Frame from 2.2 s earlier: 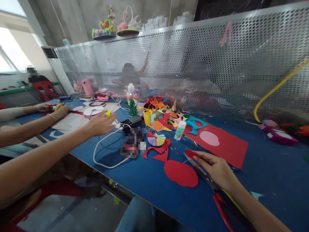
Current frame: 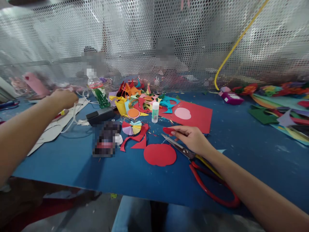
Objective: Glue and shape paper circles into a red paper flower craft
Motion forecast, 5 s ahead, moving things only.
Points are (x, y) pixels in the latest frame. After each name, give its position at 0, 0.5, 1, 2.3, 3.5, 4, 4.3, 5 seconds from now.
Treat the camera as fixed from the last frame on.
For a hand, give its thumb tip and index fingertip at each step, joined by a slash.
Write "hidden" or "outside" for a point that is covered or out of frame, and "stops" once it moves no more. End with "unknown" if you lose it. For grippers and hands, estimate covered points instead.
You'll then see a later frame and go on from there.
white cable: (74, 114) (87, 96) (86, 98) (81, 114) stops
small red paper circle: (168, 130) (167, 131) (167, 132) (163, 139) (163, 143) stops
left hand: (84, 99)/(85, 94) (100, 108)/(100, 104) (98, 112)/(97, 108) (162, 140)/(163, 138) (163, 143)/(167, 143) (163, 145)/(164, 144) (159, 141)/(163, 141) (166, 147)/(166, 143)
right hand: (173, 132)/(167, 129) (173, 132)/(166, 130) (172, 133)/(166, 131) (167, 140)/(164, 138) (166, 143)/(166, 144) (166, 141)/(166, 142) (164, 146)/(170, 154) (165, 142)/(167, 146)

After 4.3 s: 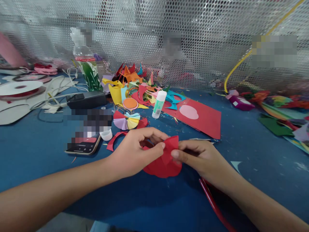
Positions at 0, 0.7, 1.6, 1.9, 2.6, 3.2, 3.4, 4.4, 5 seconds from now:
small red paper circle: (170, 147) (168, 144) (166, 153) (165, 155) (163, 160) (162, 160) (162, 160) (161, 162) (162, 163)
left hand: (164, 144)/(169, 144) (173, 153)/(173, 147) (166, 137)/(162, 145) (164, 158)/(165, 160) (157, 159)/(159, 162) (156, 159)/(159, 165) (155, 159)/(159, 165) (152, 162)/(155, 167) (154, 162)/(153, 165)
right hand: (170, 151)/(176, 163) (172, 146)/(173, 152) (177, 143)/(176, 145) (169, 157)/(166, 158) (170, 160)/(164, 165) (168, 160)/(164, 165) (169, 160)/(165, 166) (172, 162)/(168, 167) (173, 158)/(170, 162)

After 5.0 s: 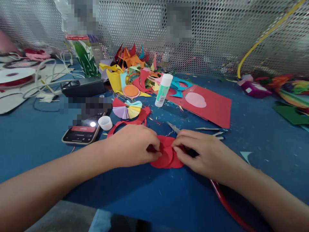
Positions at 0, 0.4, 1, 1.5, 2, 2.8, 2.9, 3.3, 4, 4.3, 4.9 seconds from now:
small red paper circle: (165, 153) (163, 152) (165, 153) (164, 154) (164, 154) (164, 153) (165, 153) (163, 153) (164, 155) (164, 153) (166, 144)
left hand: (156, 152)/(155, 155) (159, 150)/(161, 150) (158, 149)/(163, 152) (158, 151)/(161, 158) (158, 153)/(159, 159) (159, 149)/(162, 152) (159, 149)/(161, 153) (155, 153)/(155, 159) (153, 155)/(159, 159) (156, 149)/(159, 152) (165, 142)/(165, 142)
right hand: (177, 148)/(173, 152) (172, 147)/(165, 150) (172, 150)/(166, 152) (174, 150)/(168, 154) (175, 150)/(168, 153) (170, 148)/(166, 151) (171, 148)/(168, 153) (178, 148)/(168, 153) (180, 150)/(174, 154) (177, 144)/(169, 146) (176, 140)/(172, 140)

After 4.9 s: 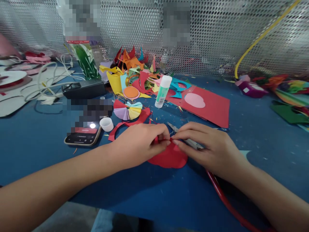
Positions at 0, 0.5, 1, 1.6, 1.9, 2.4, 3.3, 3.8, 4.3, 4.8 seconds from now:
small red paper circle: (167, 144) (168, 142) (165, 141) (165, 143) (171, 140) (172, 135) (172, 138) (173, 139) (169, 144) (170, 138)
left hand: (166, 142)/(166, 142) (168, 139)/(171, 140) (171, 141)/(172, 143) (170, 142)/(174, 148) (176, 141)/(178, 146) (172, 137)/(176, 139) (173, 143)/(179, 143) (174, 142)/(180, 143) (174, 148)/(173, 149) (174, 140)/(172, 140)
right hand: (176, 140)/(172, 140) (178, 139)/(175, 140) (176, 141)/(174, 142) (177, 142)/(176, 145) (181, 139)/(180, 139) (180, 139)/(181, 139) (181, 141)/(178, 143) (182, 142)/(179, 145) (177, 146)/(175, 147) (181, 145)/(178, 141)

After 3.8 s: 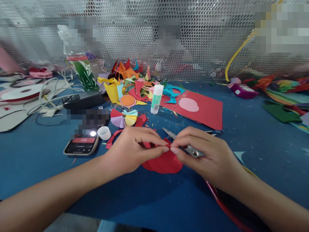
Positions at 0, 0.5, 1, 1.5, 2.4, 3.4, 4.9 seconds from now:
small red paper circle: (166, 145) (163, 150) (163, 144) (162, 147) (166, 147) (163, 156) (164, 157)
left hand: (167, 148)/(172, 149) (167, 154)/(167, 155) (166, 146)/(165, 146) (166, 151)/(162, 148) (168, 141)/(165, 138) (157, 158)/(164, 156) (160, 156)/(162, 160)
right hand: (175, 148)/(172, 151) (171, 151)/(168, 153) (174, 150)/(171, 147) (174, 151)/(170, 155) (175, 143)/(171, 147) (171, 154)/(166, 161) (169, 155)/(167, 162)

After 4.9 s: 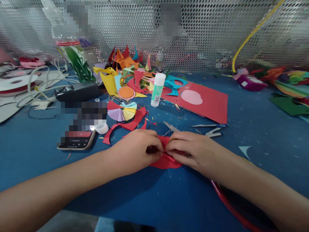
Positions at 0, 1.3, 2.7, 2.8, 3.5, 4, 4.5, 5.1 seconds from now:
small red paper circle: (164, 151) (165, 150) (158, 145) (158, 145) (154, 148) (155, 146) (154, 145) (154, 144)
left hand: (160, 151)/(162, 155) (160, 153)/(162, 157) (165, 143)/(169, 145) (166, 144)/(170, 145) (166, 150)/(165, 157) (169, 146)/(173, 148) (170, 146)/(174, 146) (165, 146)/(172, 148)
right hand: (169, 150)/(167, 157) (174, 149)/(172, 153) (173, 144)/(169, 141) (173, 145)/(170, 143) (173, 150)/(169, 150) (175, 145)/(170, 145) (177, 142)/(176, 146) (173, 141)/(173, 147)

